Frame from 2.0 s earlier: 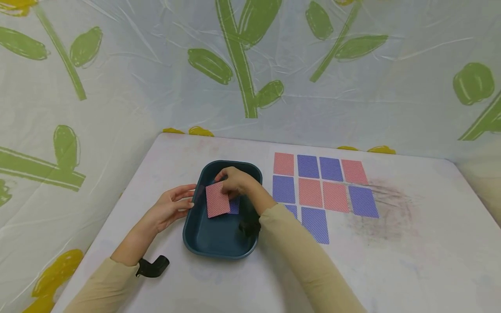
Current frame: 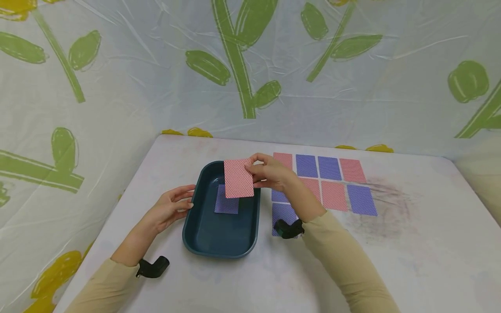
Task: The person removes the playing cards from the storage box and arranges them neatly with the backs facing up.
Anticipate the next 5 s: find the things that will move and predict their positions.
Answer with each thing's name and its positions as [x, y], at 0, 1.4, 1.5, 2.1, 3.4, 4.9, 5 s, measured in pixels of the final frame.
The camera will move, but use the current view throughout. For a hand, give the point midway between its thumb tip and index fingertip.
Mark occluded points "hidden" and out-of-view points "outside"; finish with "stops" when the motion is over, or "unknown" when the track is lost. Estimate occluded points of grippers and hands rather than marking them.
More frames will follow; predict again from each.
red-backed playing card: [239, 178] [290, 184] [297, 186] [321, 196] [343, 228] stops
right hand: [254, 167] [308, 177] [313, 177] [335, 185] [356, 220] [317, 191] [309, 188]

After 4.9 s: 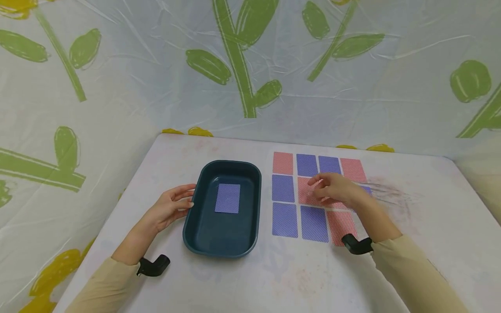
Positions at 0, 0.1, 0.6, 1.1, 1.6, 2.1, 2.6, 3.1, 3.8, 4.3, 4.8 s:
blue-backed playing card: [228, 198] [228, 198] [228, 198] [228, 198] [228, 198] [228, 198] [216, 200] [217, 201] [214, 197] [215, 191] [222, 190]
right hand: [318, 191] [309, 188] [272, 176] [247, 175] [235, 174] [236, 190] [228, 192] [228, 192] [228, 187] [229, 181] [235, 179]

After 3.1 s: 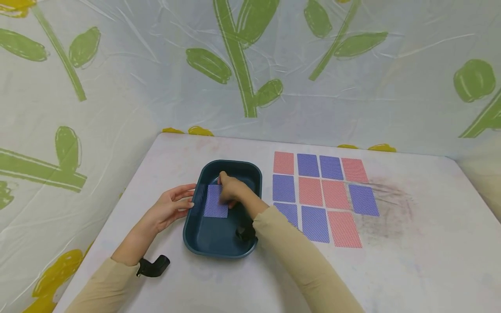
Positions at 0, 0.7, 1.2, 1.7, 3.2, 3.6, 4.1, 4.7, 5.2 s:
blue-backed playing card: [217, 201] [214, 197] [215, 191] [222, 191] [274, 199] [289, 200] [312, 203] [344, 209] [365, 218]
right hand: [228, 192] [228, 187] [229, 181] [236, 179] [286, 186] [303, 187] [324, 190] [356, 198] [375, 207]

